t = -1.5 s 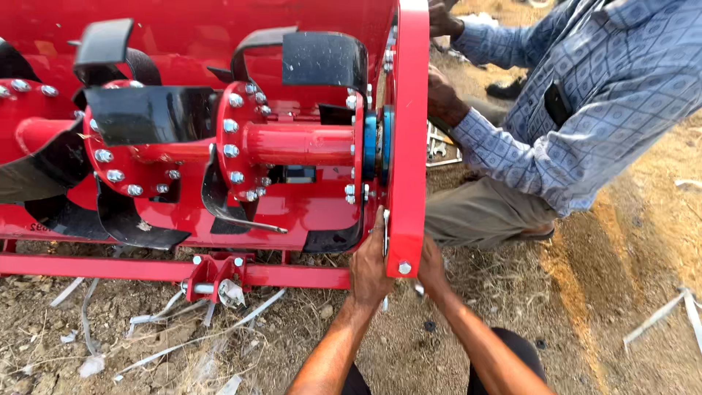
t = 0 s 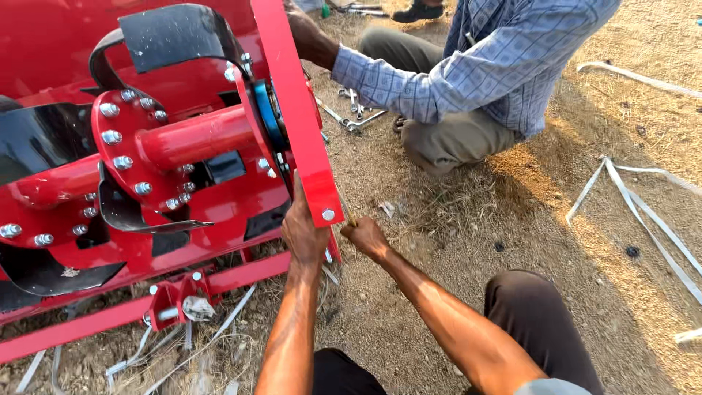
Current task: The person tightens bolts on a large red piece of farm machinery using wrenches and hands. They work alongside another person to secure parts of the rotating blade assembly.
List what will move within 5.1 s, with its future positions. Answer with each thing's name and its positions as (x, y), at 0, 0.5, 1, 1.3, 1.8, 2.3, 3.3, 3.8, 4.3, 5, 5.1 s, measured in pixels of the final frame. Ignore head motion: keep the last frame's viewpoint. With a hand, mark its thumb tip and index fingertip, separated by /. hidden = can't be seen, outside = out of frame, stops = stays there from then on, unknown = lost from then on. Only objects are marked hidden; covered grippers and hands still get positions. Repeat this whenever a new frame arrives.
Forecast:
ring spanner with yellow band: (348, 213) (340, 195) (344, 201) (351, 215) (360, 188) (340, 196) (350, 193) (350, 195) (368, 181) (386, 222) (384, 225)
silver combination wrench: hidden hidden hidden hidden hidden hidden hidden hidden (301, 215) (328, 258) (335, 252)
left hand: (325, 199)/(294, 167) (325, 184)/(297, 153) (327, 190)/(307, 161) (334, 197)/(323, 179) (323, 207)/(312, 199) (340, 200)/(333, 187) (325, 214)/(316, 210) (323, 201)/(314, 199) (309, 235)/(298, 212) (323, 239)/(325, 218) (328, 232)/(329, 212)
right hand: (346, 230)/(352, 239) (341, 228)/(347, 234) (347, 231)/(354, 240) (350, 231)/(347, 228) (357, 197)/(352, 203) (350, 189)/(347, 209) (351, 217)/(356, 227) (351, 218)/(357, 229) (372, 187)/(365, 207) (394, 229)/(391, 233) (389, 231)/(385, 233)

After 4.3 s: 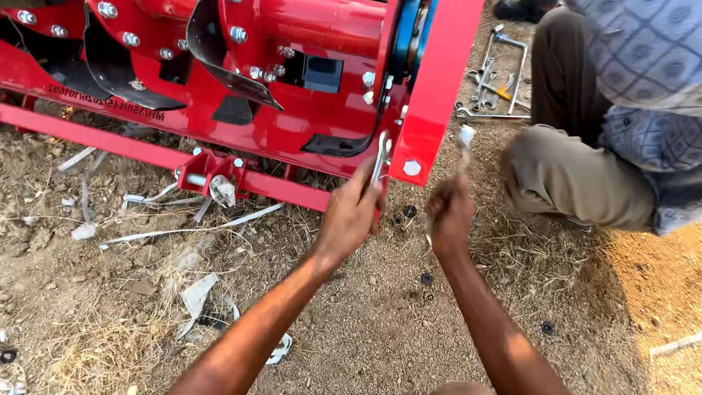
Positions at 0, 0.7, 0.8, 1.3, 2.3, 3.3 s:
ring spanner with yellow band: (462, 170) (466, 218) (464, 218) (457, 201) (456, 236) (459, 234)
silver combination wrench: (380, 162) (383, 219) (393, 217) (394, 217) hidden (367, 226)
left hand: (377, 185)/(377, 158) (389, 197)/(402, 178) (399, 193)/(410, 173) (388, 180)/(408, 172) (393, 203)/(394, 232) (368, 213)/(381, 235)
right hand: (462, 178)/(443, 195) (472, 228)/(464, 232) (466, 227)/(458, 228) (460, 211)/(458, 208) (490, 270)/(504, 298) (492, 264)/(477, 263)

